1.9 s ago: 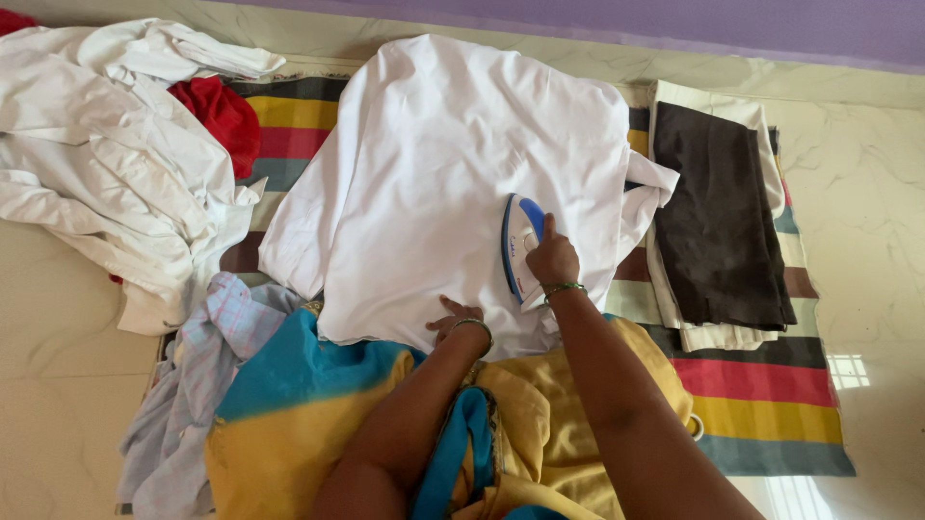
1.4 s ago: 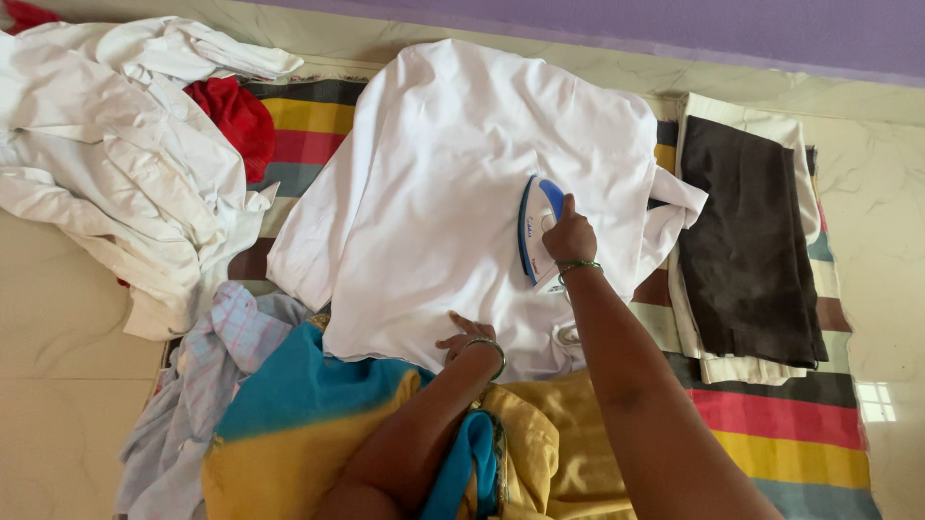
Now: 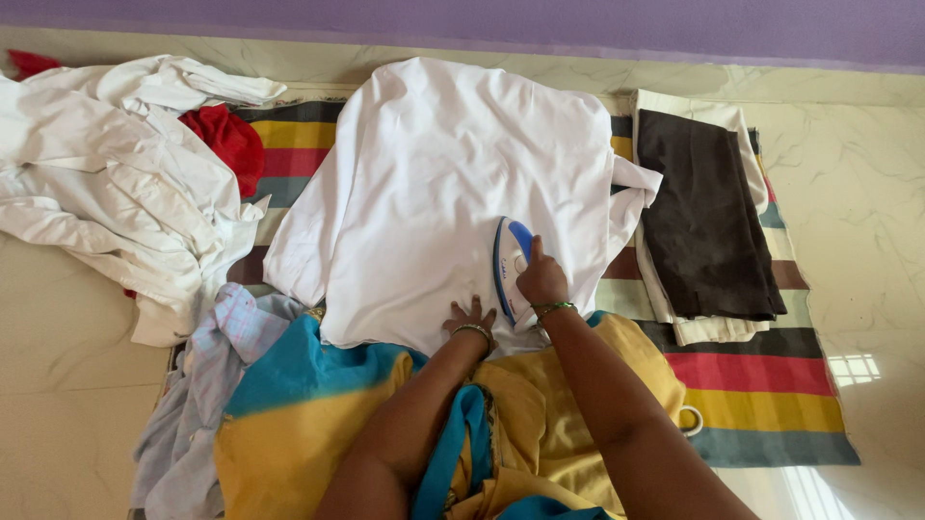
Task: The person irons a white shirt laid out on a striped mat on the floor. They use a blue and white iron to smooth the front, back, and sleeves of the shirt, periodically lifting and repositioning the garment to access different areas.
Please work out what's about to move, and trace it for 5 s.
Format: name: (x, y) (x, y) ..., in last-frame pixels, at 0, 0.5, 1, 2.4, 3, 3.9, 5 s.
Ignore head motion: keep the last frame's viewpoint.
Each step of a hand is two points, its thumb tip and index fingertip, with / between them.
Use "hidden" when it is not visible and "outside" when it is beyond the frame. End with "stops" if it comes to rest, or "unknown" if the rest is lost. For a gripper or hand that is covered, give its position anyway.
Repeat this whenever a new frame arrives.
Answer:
blue and white iron: (515, 270) (514, 249) (517, 217) (521, 263) (526, 233) (523, 232) (516, 250)
left hand: (497, 348)/(494, 309) (484, 359)/(496, 309) (489, 357)/(499, 308) (511, 350)/(510, 321) (518, 352)/(509, 324) (497, 321)/(494, 289) (496, 326)/(493, 293)
right hand: (532, 272)/(542, 234) (532, 246)/(541, 212) (529, 213)/(542, 183) (535, 263)/(550, 229) (537, 227)/(555, 199) (536, 229)/(551, 195) (532, 249)/(542, 215)

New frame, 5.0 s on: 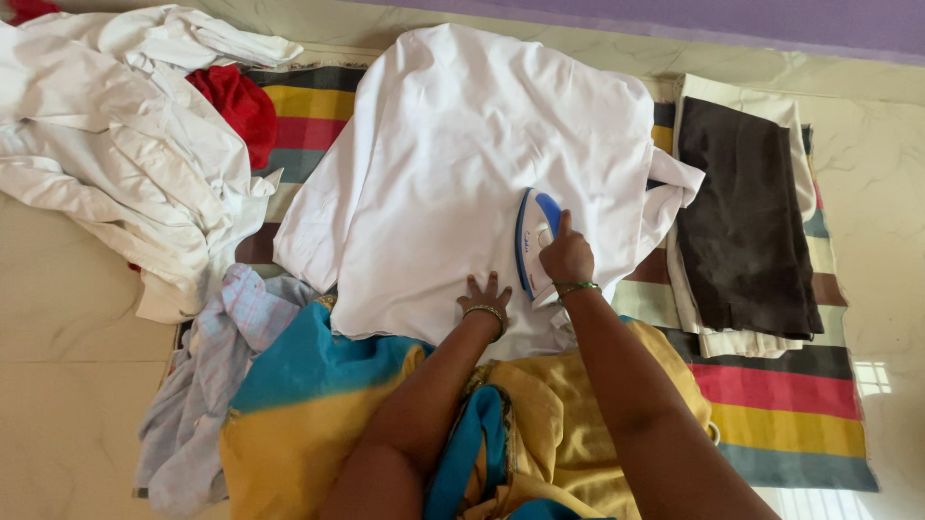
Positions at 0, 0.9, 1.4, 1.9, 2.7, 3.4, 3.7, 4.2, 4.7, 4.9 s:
blue and white iron: (539, 246) (541, 218) (543, 257) (543, 259) (549, 212) (545, 235) (548, 256) (548, 260) (551, 219) (552, 210)
right hand: (556, 246)/(569, 210) (554, 217)/(572, 181) (561, 259)/(579, 223) (560, 261)/(579, 227) (557, 204)/(579, 182) (562, 234)/(579, 198) (565, 260)/(582, 222) (567, 262)/(582, 224) (566, 218)/(583, 183) (565, 206)/(583, 172)

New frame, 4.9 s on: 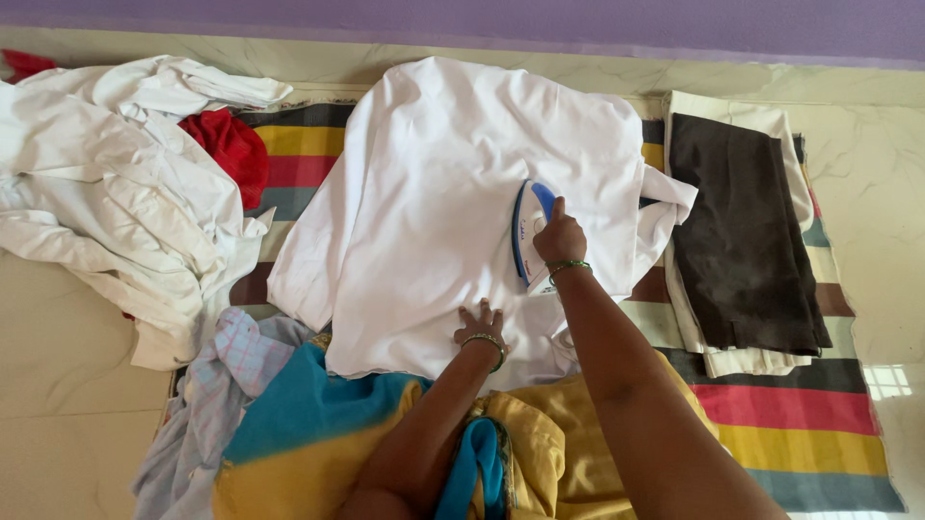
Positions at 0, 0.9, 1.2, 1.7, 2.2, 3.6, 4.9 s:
blue and white iron: (535, 235) (537, 268) (540, 285) (540, 278) (544, 245) (545, 289) (543, 232)
right hand: (547, 231)/(564, 197) (554, 268)/(569, 231) (557, 289)/(574, 250) (554, 278)/(573, 243) (556, 239)/(577, 212) (560, 292)/(575, 252) (550, 223)/(571, 197)

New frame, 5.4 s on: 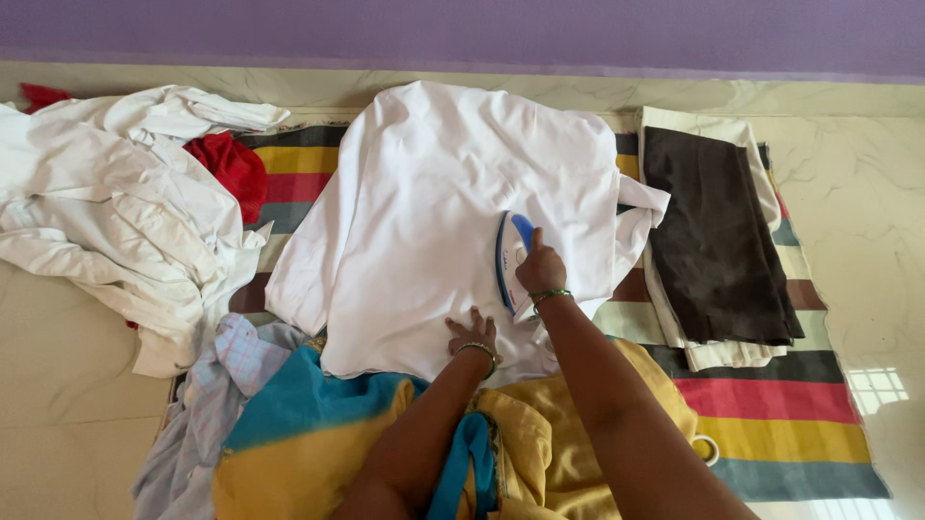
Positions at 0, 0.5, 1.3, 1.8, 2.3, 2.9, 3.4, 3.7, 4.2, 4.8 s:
blue and white iron: (516, 263) (521, 300) (516, 262) (520, 239) (521, 262) (526, 297) (522, 281) (522, 256) (521, 236) (525, 273)
right hand: (530, 263)/(542, 228) (537, 301)/(547, 261) (531, 258)/(541, 225) (526, 231)/(543, 206) (534, 261)/(545, 226) (541, 300)/(552, 262) (536, 281)/(549, 246) (533, 251)/(548, 221) (530, 229)/(545, 206) (538, 270)/(552, 236)

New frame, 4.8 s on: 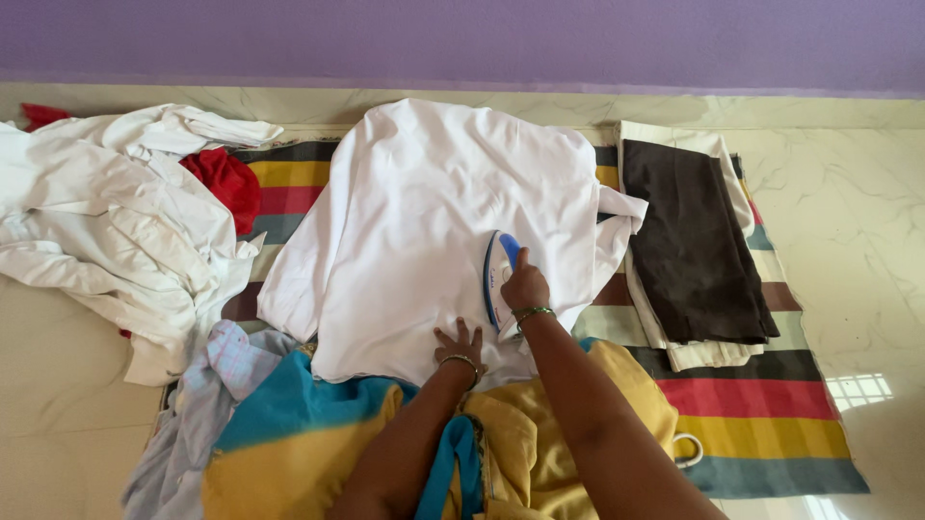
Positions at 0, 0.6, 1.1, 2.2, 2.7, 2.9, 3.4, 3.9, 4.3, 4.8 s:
blue and white iron: (503, 283) (530, 278) (675, 258) (753, 373) (737, 388) (740, 389) (746, 395) stops
bright white shirt: (451, 241) (451, 241) (451, 241) (451, 241) (451, 241) (451, 241) (451, 241) (451, 241) (466, 229) (442, 225)
left hand: (488, 369)/(477, 326) (483, 367)/(476, 327) (473, 363)/(470, 326) (487, 375)/(477, 333) (490, 380)/(487, 340) (477, 375)/(480, 354) (480, 368)/(482, 353) (482, 366)/(483, 351) (485, 365)/(485, 349) (462, 296)/(458, 291)
right hand: (515, 280)/(528, 247) (530, 275)/(546, 261) (655, 272)/(669, 265) (720, 375)/(742, 372) (709, 388)/(728, 377) (710, 389)/(732, 377) (687, 406)/(713, 416) (608, 322)/(621, 319) (613, 289)/(618, 283) (466, 368)/(468, 358)

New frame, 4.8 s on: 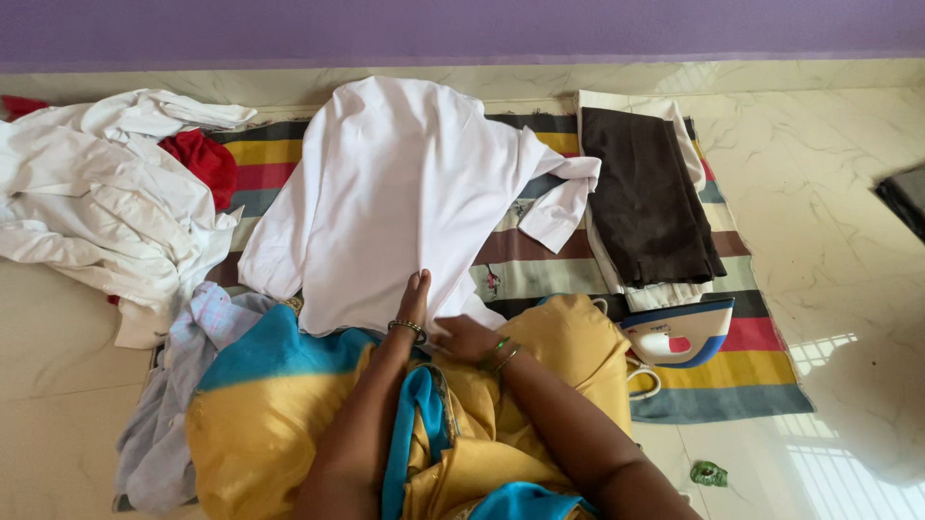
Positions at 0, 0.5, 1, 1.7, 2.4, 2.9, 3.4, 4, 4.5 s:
bright white shirt: (412, 205) (408, 209) (432, 297) (494, 312) (454, 298) (570, 302) (452, 233) (434, 223) (435, 224)
left hand: (433, 273)/(431, 271) (436, 294)/(441, 285) (489, 434)/(501, 434) (513, 444)/(530, 418) (523, 434)/(542, 405) (590, 429)/(608, 380) (343, 259)/(351, 246) (342, 254)/(341, 250) (318, 236)/(331, 231)
right hand: (436, 337)/(438, 330) (463, 317)/(463, 324) (496, 280)/(489, 276) (686, 243)/(672, 221) (521, 302)/(546, 288) (758, 208)/(757, 190) (488, 77)/(477, 84) (510, 269)/(516, 272) (486, 292)/(503, 289)

